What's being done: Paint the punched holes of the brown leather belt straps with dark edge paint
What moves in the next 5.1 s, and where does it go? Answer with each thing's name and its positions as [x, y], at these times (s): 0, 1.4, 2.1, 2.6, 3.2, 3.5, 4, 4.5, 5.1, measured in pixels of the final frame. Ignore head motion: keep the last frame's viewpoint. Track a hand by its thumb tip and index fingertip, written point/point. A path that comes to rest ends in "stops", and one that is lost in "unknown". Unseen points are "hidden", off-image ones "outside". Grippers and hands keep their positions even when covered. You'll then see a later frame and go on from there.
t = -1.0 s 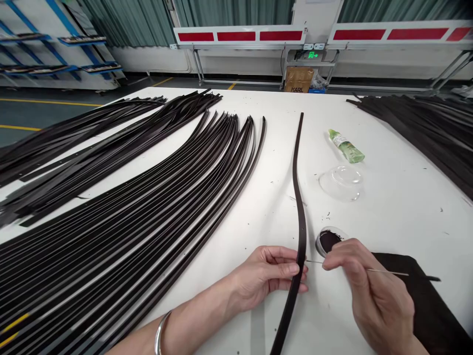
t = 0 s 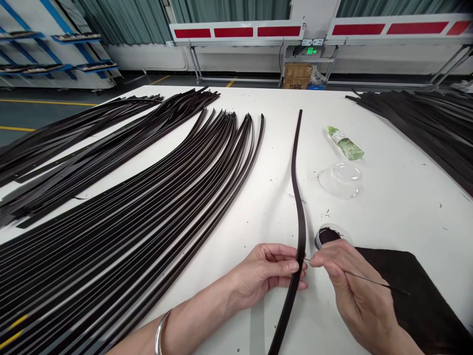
single brown leather belt strap: [301, 219] [301, 216] [302, 214] [301, 214] [300, 216] [301, 217] [301, 217] [300, 216] [309, 206]
thin metal paint applicator: [356, 276] [383, 236] [355, 234] [376, 238] [363, 276] [365, 277] [359, 276] [384, 281] [349, 232]
right hand: [331, 270]/[317, 273] [363, 231]/[346, 220] [341, 234]/[341, 248] [371, 232]/[352, 248] [341, 268]/[323, 270] [336, 269]/[322, 272] [331, 268]/[318, 271] [352, 268]/[330, 271] [321, 219]/[326, 216]

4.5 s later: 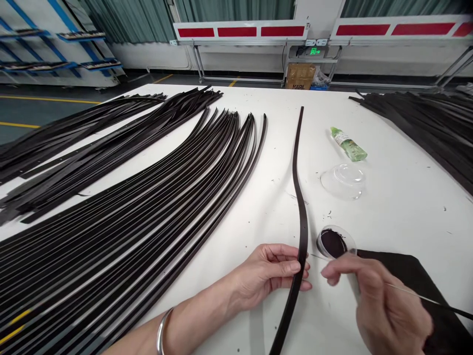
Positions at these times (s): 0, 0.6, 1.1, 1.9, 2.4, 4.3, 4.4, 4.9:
single brown leather belt strap: [303, 217] [312, 207] [303, 209] [304, 209] [304, 214] [305, 213] [301, 207] [303, 206]
thin metal paint applicator: [388, 285] [352, 234] [370, 238] [398, 240] [385, 288] [456, 292] [434, 295] [393, 303]
left hand: [304, 266]/[305, 259] [304, 270]/[310, 262] [305, 266]/[306, 258] [306, 274]/[309, 259] [307, 283]/[309, 261] [306, 277]/[308, 256] [305, 271]/[307, 253] [300, 265]/[302, 249]
right hand: [356, 271]/[332, 273] [325, 220]/[329, 217] [359, 237]/[348, 247] [395, 234]/[369, 249] [364, 279]/[341, 290] [412, 270]/[398, 246] [391, 267]/[383, 243] [416, 302]/[369, 256]

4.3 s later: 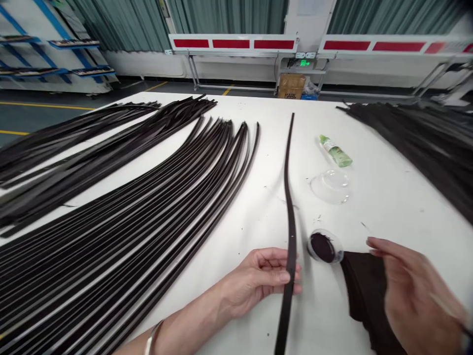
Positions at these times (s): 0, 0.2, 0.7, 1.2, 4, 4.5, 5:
single brown leather belt strap: [291, 219] [286, 214] [284, 213] [287, 217] [207, 254] [211, 244] [213, 241]
thin metal paint applicator: [421, 286] [406, 291] [376, 302] [364, 281] hidden hidden [365, 275]
left hand: [292, 281]/[294, 261] [292, 275]/[294, 257] [288, 270]/[289, 254] [292, 279]/[294, 261] outside outside outside
right hand: [386, 269]/[374, 247] [371, 268]/[363, 245] [395, 300]/[353, 258] [385, 296]/[378, 267] unknown

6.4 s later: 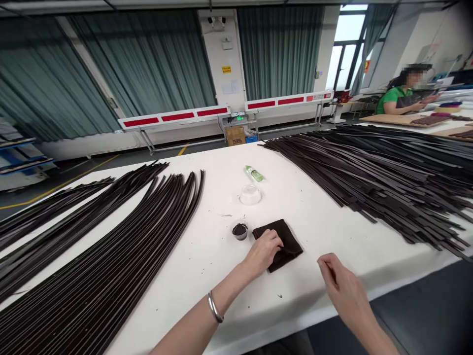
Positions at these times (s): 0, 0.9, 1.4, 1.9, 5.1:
bundle of brown leather straps: [44, 211] [44, 211] [44, 211] [44, 211] outside
small green bottle: [254, 174] [254, 174] [248, 173] [232, 176] [232, 176]
clear plastic lid: [251, 194] [243, 200] [241, 202] [241, 202] hidden
right hand: [320, 264]/[322, 270] [248, 199]/[250, 196] [248, 180]/[250, 176] [254, 186]/[255, 182] outside

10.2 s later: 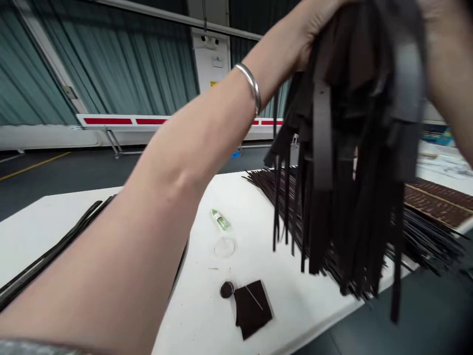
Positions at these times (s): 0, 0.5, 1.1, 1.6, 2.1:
bundle of brown leather straps: hidden [276, 133] [267, 226] [265, 235] [256, 223]

